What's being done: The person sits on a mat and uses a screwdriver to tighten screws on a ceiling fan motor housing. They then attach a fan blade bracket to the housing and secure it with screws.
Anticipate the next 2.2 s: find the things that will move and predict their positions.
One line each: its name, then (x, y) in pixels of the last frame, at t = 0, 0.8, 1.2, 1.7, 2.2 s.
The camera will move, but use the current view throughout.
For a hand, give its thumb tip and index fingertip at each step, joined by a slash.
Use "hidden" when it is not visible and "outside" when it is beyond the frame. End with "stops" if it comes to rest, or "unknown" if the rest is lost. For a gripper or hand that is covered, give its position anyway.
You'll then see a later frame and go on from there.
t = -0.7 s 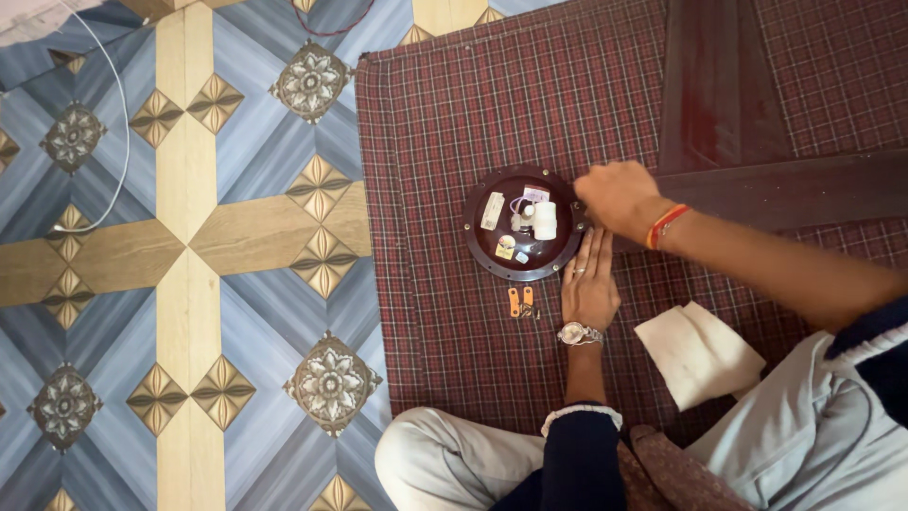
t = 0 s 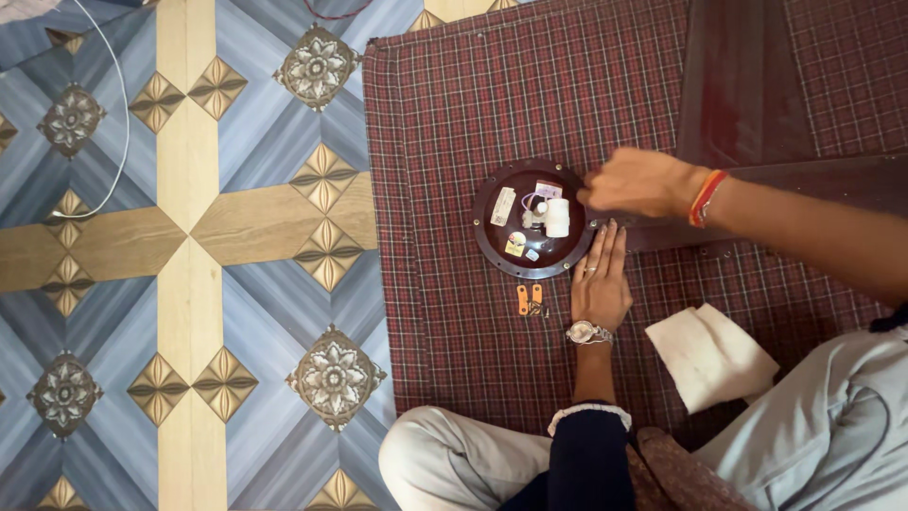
right hand: (610, 196)/(600, 191) (605, 199)/(614, 197) (593, 205)/(606, 205) stops

